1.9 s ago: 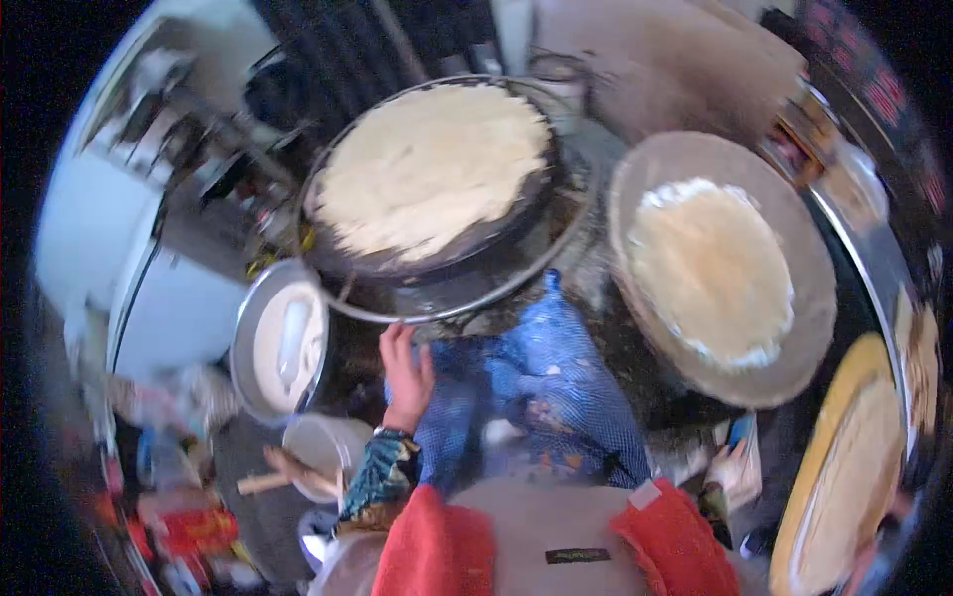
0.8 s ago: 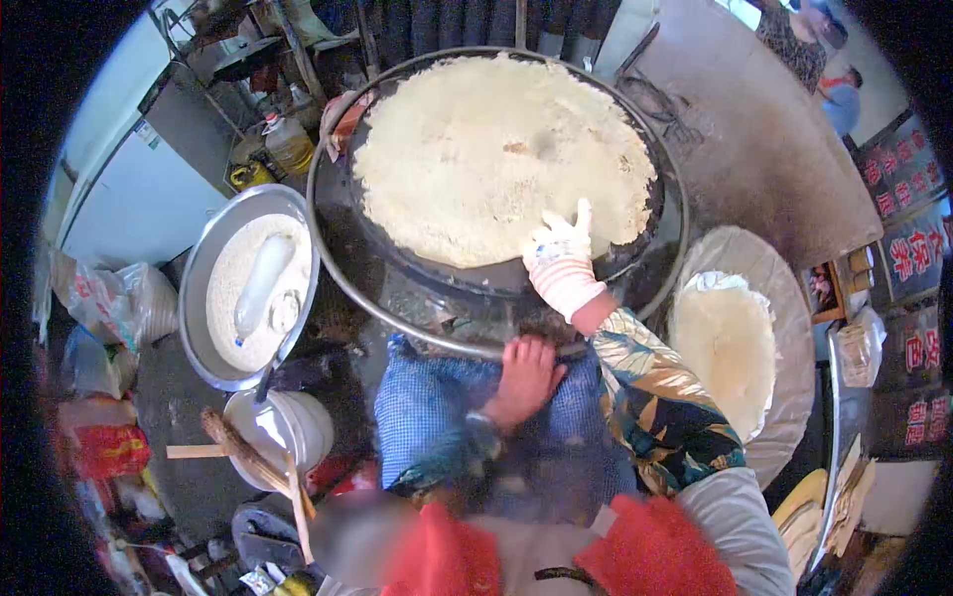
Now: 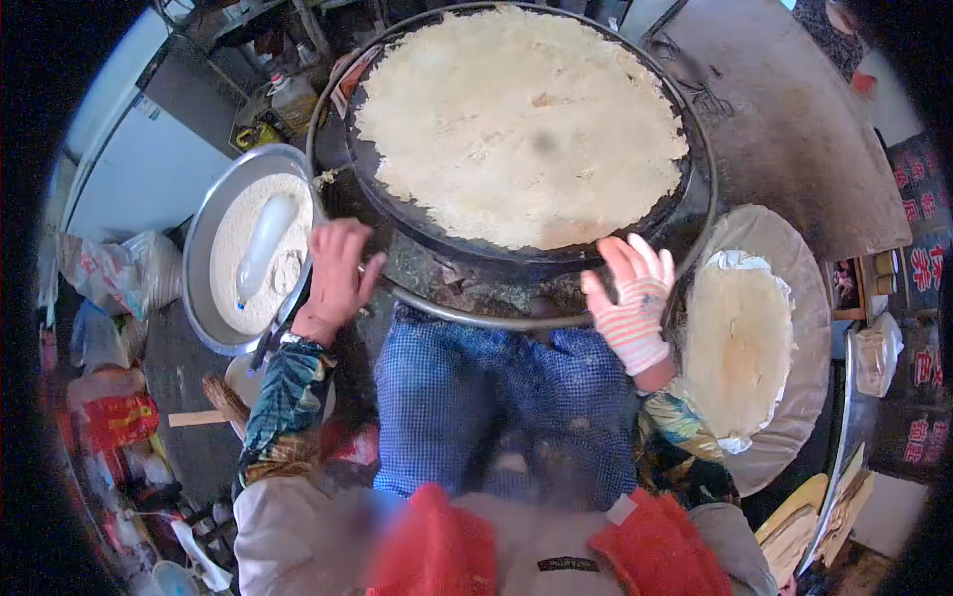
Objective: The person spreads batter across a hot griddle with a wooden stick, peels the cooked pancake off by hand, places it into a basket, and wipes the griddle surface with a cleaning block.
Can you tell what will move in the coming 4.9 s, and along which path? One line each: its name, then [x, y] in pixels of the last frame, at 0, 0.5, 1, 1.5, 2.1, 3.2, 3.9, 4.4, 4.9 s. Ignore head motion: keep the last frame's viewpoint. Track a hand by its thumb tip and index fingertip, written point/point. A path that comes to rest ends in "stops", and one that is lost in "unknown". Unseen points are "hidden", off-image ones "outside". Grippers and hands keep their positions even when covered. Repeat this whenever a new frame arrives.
large thin pancake: [518, 128] [518, 128] [519, 112] [520, 117] [561, 72] [531, 166] [755, 352] [740, 350] [737, 353]
round black griddle with metal ring: [517, 142] [516, 138] [517, 127] [525, 139] [525, 139] [525, 139] [518, 128] [517, 117] [517, 117]
left hand: [380, 261]/[370, 233] [489, 347]/[487, 326] [385, 234]/[373, 187] [398, 220]/[399, 173] [494, 112]/[501, 113] [481, 336]/[480, 301] [448, 322]/[437, 305] [358, 290]/[352, 265] [419, 299]/[418, 279]
right hand: [589, 280]/[605, 246] [404, 204]/[412, 168] [487, 209]/[493, 209] [487, 227]/[491, 195] [597, 154]/[606, 142] [650, 243]/[641, 241] [852, 310]/[854, 307] [692, 384]/[690, 387] [732, 499]/[746, 495]

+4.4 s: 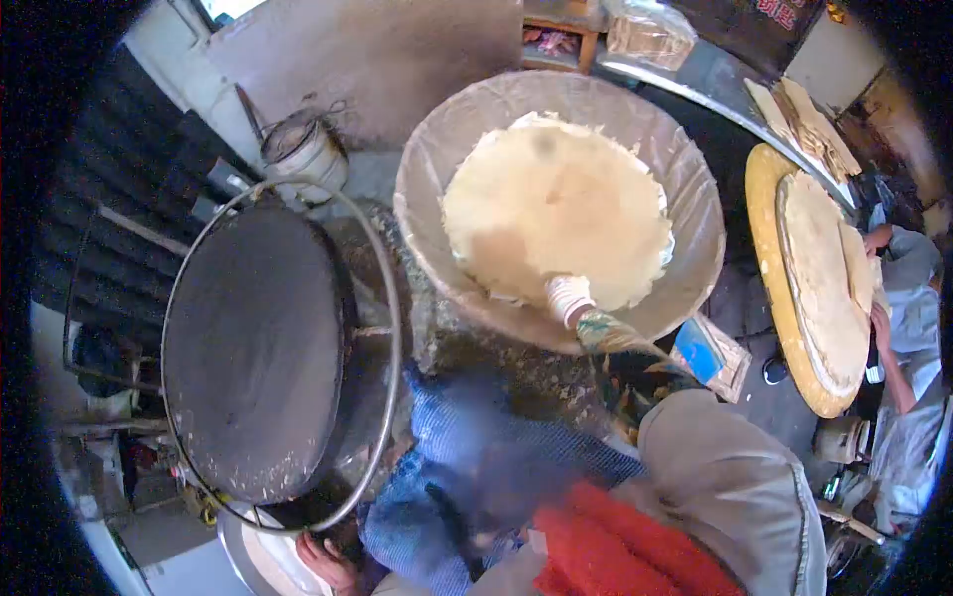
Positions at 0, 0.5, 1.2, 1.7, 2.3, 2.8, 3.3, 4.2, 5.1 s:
blue scraper: [697, 350] [706, 354] [686, 319] [610, 327] [371, 339] [355, 355] [335, 368] [331, 406] [679, 315]
left hand: [321, 543]/[304, 536] [352, 503]/[339, 496] [476, 496]/[468, 483] [412, 551]/[411, 555] [279, 546]/[251, 537] [395, 470]/[384, 469] [382, 548]/[364, 550] [379, 541]/[368, 536] [386, 545]/[368, 541]
right hand: [551, 295]/[555, 296] [680, 327]/[686, 307] [672, 385]/[692, 351] [608, 391]/[596, 367] [332, 381]/[346, 369] [325, 396]/[339, 383] [308, 411]/[322, 404] [304, 444]/[320, 434] [706, 345]/[709, 334]

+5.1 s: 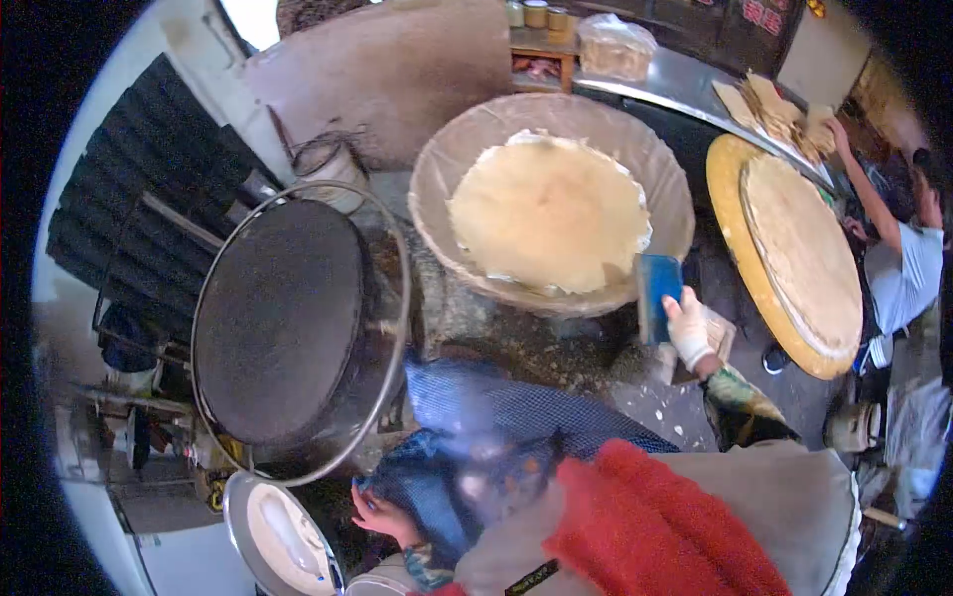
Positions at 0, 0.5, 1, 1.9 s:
blue scraper: [658, 295] [670, 324] hidden hidden
left hand: [370, 494]/[353, 488] [383, 404]/[404, 356] [383, 479]/[429, 437] outside
right hand: [667, 298]/[672, 291] [661, 344]/[680, 325] [440, 499]/[405, 474] outside

